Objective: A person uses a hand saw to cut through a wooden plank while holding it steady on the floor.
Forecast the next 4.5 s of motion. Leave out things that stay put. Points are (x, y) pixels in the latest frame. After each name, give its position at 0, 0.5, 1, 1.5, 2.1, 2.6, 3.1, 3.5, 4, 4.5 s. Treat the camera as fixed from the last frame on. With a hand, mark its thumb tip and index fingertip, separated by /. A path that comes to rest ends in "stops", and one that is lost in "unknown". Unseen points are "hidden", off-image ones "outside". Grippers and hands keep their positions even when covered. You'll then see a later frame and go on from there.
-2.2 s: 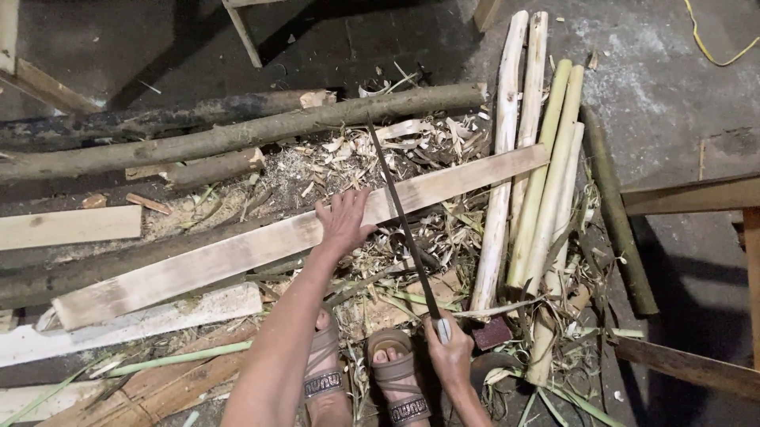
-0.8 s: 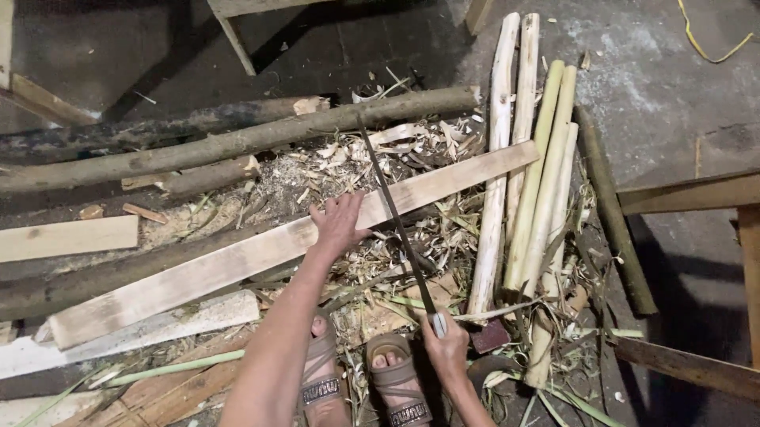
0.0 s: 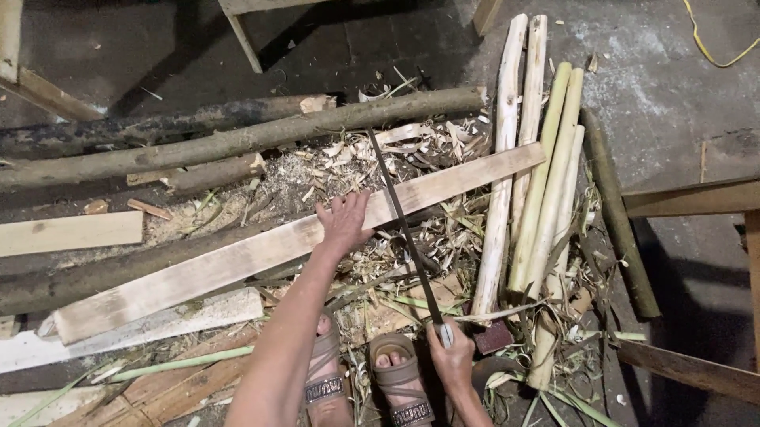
hand saw with white handle: (408, 237) (410, 233) (411, 235) (404, 222) (420, 273) (421, 275) (420, 274) (423, 274) (410, 237) (403, 222)
right hand: (429, 330)/(434, 324) (431, 327)/(434, 332) (433, 327)/(436, 328) (427, 314)/(427, 313) (441, 370)/(446, 363) (443, 372)/(449, 362) (443, 372)/(449, 363) (444, 372)/(453, 359) (431, 330)/(440, 315) (424, 315)/(428, 301)

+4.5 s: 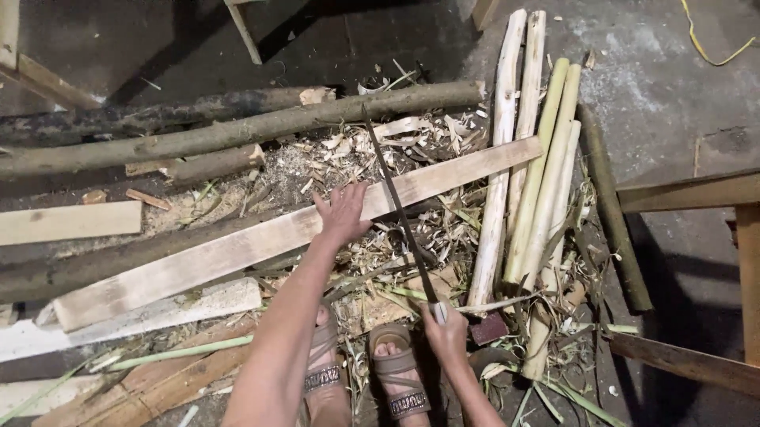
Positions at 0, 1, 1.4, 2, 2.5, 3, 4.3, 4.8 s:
hand saw with white handle: (401, 215) (401, 210) (399, 207) (406, 229) (409, 244) (413, 257) (396, 210) (400, 224)
right hand: (421, 307)/(425, 293) (425, 300)/(429, 314) (420, 293)/(428, 279) (431, 322)/(431, 323) (434, 342)/(446, 328) (436, 352)/(440, 339) (414, 301)/(430, 285) (422, 314)/(427, 308)

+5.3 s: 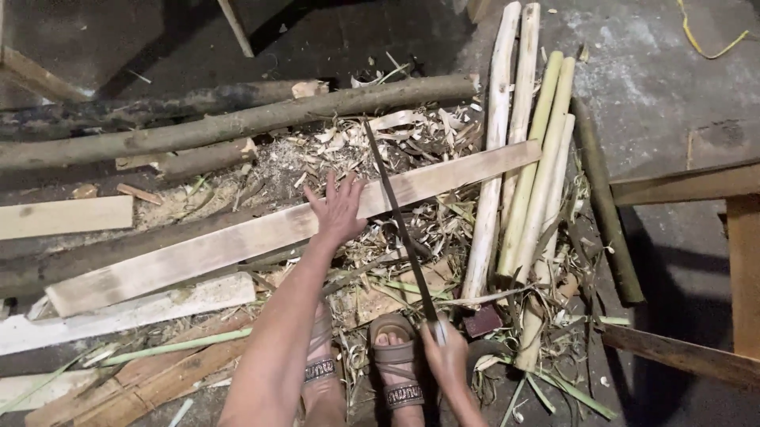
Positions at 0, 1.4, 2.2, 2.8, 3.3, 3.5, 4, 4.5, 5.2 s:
hand saw with white handle: (403, 231) (415, 264) (415, 266) (420, 252) (412, 244) (408, 245) (406, 240) (404, 246) (408, 255)
long pale wooden plank: (296, 223) (295, 223) (290, 216) (293, 217) (294, 218) (294, 218) (294, 218) (280, 218) (287, 218)
left hand: (358, 220)/(361, 179) (371, 220)/(364, 175) (365, 218)/(365, 170) (367, 218)/(361, 175) (373, 219)/(361, 176) (374, 218)/(361, 176) (374, 219)/(361, 175) (352, 217)/(351, 173) (343, 217)/(355, 181)
right hand: (424, 329)/(426, 332) (432, 363)/(435, 352) (433, 368)/(442, 351) (433, 354)/(444, 338) (426, 345)/(435, 331) (424, 345)/(436, 330) (423, 339)/(434, 322) (423, 345)/(427, 336) (428, 356)/(438, 340)

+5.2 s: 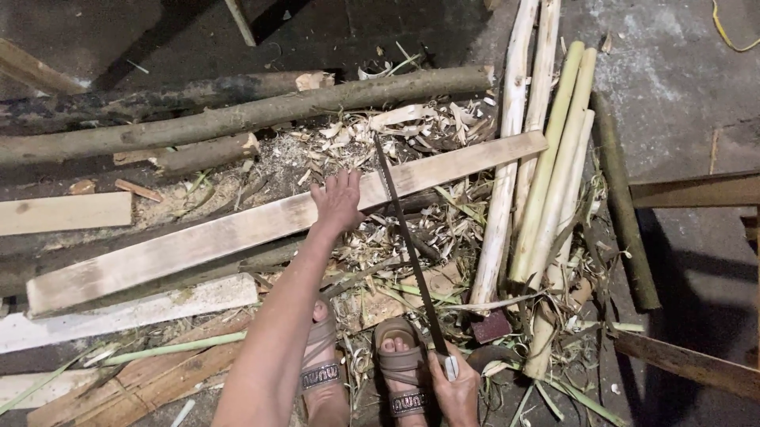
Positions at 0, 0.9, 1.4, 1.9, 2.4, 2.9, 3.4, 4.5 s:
hand saw with white handle: (412, 255) (410, 241) (404, 226) (402, 219) (426, 248) (417, 232) (408, 229) (400, 213)
left hand: (346, 215)/(359, 178) (376, 213)/(360, 170) (375, 215)/(360, 177) (376, 217)/(361, 175) (378, 219)/(363, 175) (373, 216)/(362, 175) (375, 217)/(362, 173) (343, 216)/(359, 180)
right hand: (430, 360)/(441, 343) (429, 346)/(437, 329) (421, 318)/(436, 305) (414, 303)/(424, 297) (436, 352)/(439, 346) (433, 335)/(437, 330) (425, 327)/(432, 317) (417, 311)/(422, 301)

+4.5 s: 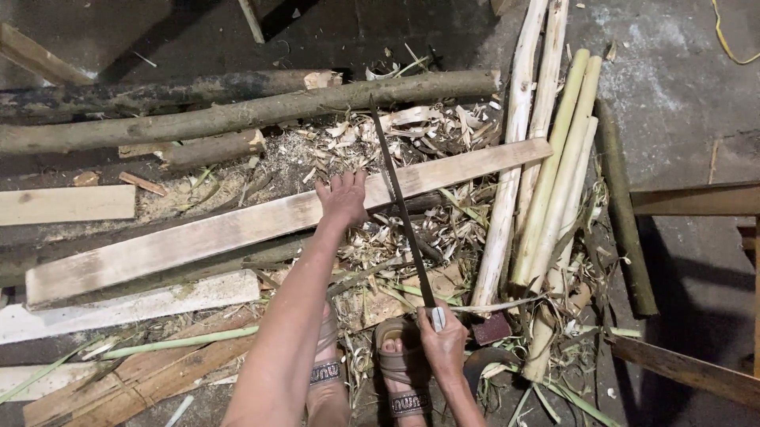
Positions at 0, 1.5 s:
hand saw with white handle: (404, 213) (396, 191)
right hand: (419, 312)/(424, 302) (410, 284)/(416, 294)

